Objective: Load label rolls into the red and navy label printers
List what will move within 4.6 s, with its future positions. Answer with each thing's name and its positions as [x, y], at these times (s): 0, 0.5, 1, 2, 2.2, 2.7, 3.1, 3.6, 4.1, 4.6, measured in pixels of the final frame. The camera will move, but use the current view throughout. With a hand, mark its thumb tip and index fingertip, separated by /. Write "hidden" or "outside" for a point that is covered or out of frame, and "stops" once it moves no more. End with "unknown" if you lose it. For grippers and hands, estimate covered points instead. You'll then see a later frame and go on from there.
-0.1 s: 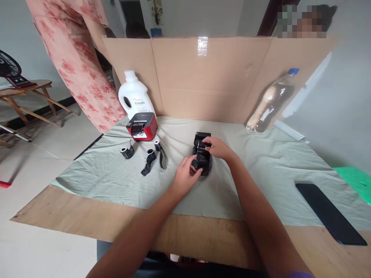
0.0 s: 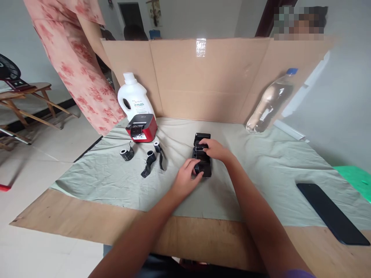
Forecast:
left hand: [201, 172]/[201, 161] [200, 172]/[207, 164] [200, 171]/[206, 164] [194, 173]/[204, 170] [194, 175]/[203, 172] [196, 175]/[204, 173] [196, 174]/[203, 172] [192, 171]/[190, 147] [193, 170]/[192, 150] [193, 170]/[194, 153]
right hand: [206, 149]/[199, 145] [205, 150]/[202, 147] [203, 150]/[199, 148] [205, 146]/[202, 143] [202, 149]/[201, 148] [200, 154]/[198, 147] stops

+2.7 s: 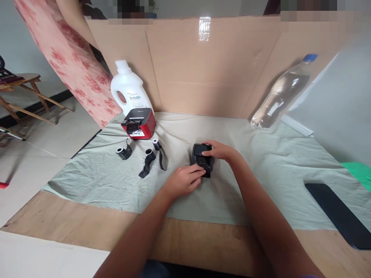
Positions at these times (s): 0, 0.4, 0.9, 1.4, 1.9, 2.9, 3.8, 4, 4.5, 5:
navy label printer: [202, 159] [202, 159] [202, 160] [202, 159] [202, 158] [230, 140] [264, 139] [270, 136] [268, 139] [268, 139]
red label printer: [140, 124] [140, 124] [140, 124] [140, 124] [140, 124] [140, 124] [140, 124] [140, 124] [140, 124] [151, 113]
left hand: [199, 177]/[207, 175] [199, 176]/[207, 174] [195, 172]/[192, 146] [195, 171]/[194, 149] [196, 170]/[196, 152] [237, 155]/[226, 135] [273, 150]/[262, 132] [239, 136]/[231, 122] [126, 120]/[129, 122] [135, 113]/[141, 115]
right hand: [203, 154]/[201, 146] [203, 154]/[201, 146] [203, 154]/[201, 146] [203, 154]/[201, 146] [206, 154]/[204, 148] [241, 144]/[239, 130] [283, 138]/[290, 133] [278, 132]/[286, 121] [145, 130]/[147, 119] [155, 124]/[162, 103]

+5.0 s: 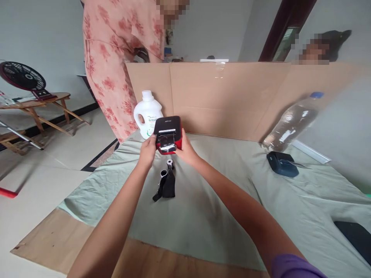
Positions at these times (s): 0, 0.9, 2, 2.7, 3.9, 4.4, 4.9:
red label printer: [168, 134] [219, 173] [220, 175] [220, 174] stops
black label roll: [139, 172] [139, 172] [139, 172] [139, 172] [139, 172] [138, 172] [167, 159]
black label roll: hidden hidden hidden [217, 168] [148, 172] [152, 174] [152, 174]
left hand: [155, 136]/[160, 136] [207, 177]/[205, 163] [207, 177]/[206, 176] [207, 180]/[209, 174] [203, 178]/[209, 172] stops
right hand: [173, 148]/[181, 128] [223, 190]/[236, 170] [225, 188]/[236, 165] [221, 167]/[216, 167] [153, 172]/[144, 168] [140, 169]/[136, 163] [172, 166]/[176, 161]

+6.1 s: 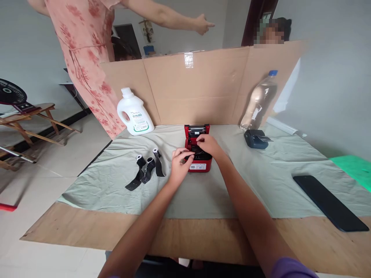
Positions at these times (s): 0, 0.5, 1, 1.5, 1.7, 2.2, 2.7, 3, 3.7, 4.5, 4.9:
red label printer: [198, 152] [199, 152] [197, 152] [198, 152] [197, 153] [198, 153] [193, 151] [157, 125] [142, 136] stops
left hand: [192, 155]/[195, 154] [194, 165]/[198, 163] [193, 171]/[197, 169] [190, 165]/[189, 153] [189, 162]/[181, 145] [188, 162]/[184, 149] [183, 154]/[184, 145] [144, 129]/[149, 129] [130, 138]/[132, 140] [157, 154]/[157, 150] [192, 169]/[194, 159]
right hand: [200, 145]/[197, 143] [208, 129]/[208, 126] [209, 145]/[209, 138] [209, 148]/[207, 138] [209, 148]/[207, 138] [208, 148]/[207, 139] [195, 162]/[199, 142] [155, 137]/[157, 117] [141, 142]/[142, 134] [256, 152]/[264, 149] [245, 141]/[260, 139]

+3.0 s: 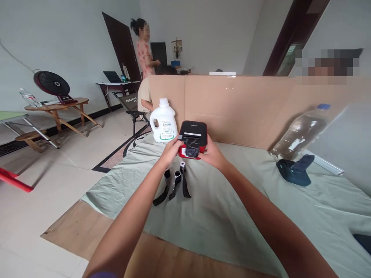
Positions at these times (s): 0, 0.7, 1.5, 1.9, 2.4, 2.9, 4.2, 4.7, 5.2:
navy label printer: [293, 172] [293, 172] [293, 172] [292, 168] [232, 175] [228, 179] stops
red label printer: [193, 140] [169, 146] stops
left hand: [182, 143]/[185, 143] [159, 146]/[160, 149] [184, 169]/[183, 163] [223, 195]/[224, 183] [225, 203]/[222, 185] [218, 197]/[217, 183] [218, 175]/[218, 176] [219, 173]/[220, 171] [222, 164]/[222, 161]
right hand: [193, 153]/[197, 134] [170, 153]/[172, 145] [298, 190]/[306, 187] [281, 173]/[300, 173] [226, 181]/[242, 176] [218, 185]/[241, 178] [225, 191]/[236, 172] stops

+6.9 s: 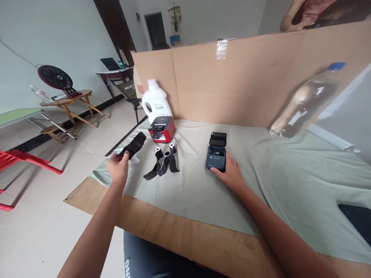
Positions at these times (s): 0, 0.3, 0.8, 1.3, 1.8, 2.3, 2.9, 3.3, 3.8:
black label roll: [131, 150] [135, 156] stops
black label roll: [158, 154] [158, 154] [158, 154] [157, 152] [200, 155] [217, 153] [215, 152] [215, 152] [215, 157]
left hand: [129, 152]/[126, 156] [140, 158]/[134, 159] [143, 159]/[136, 161] [162, 152]/[157, 149] [199, 147]/[199, 149] [217, 164]/[208, 156] [218, 164]/[211, 160] [218, 164]/[211, 161] [216, 169]/[213, 167]
right hand: [213, 167]/[224, 150] [212, 167]/[224, 151] [213, 167]/[222, 151] [213, 168]/[223, 151] [213, 150]/[207, 147] [222, 147]/[220, 144] [219, 150]/[215, 147] [219, 152]/[215, 149] [221, 140]/[218, 138]

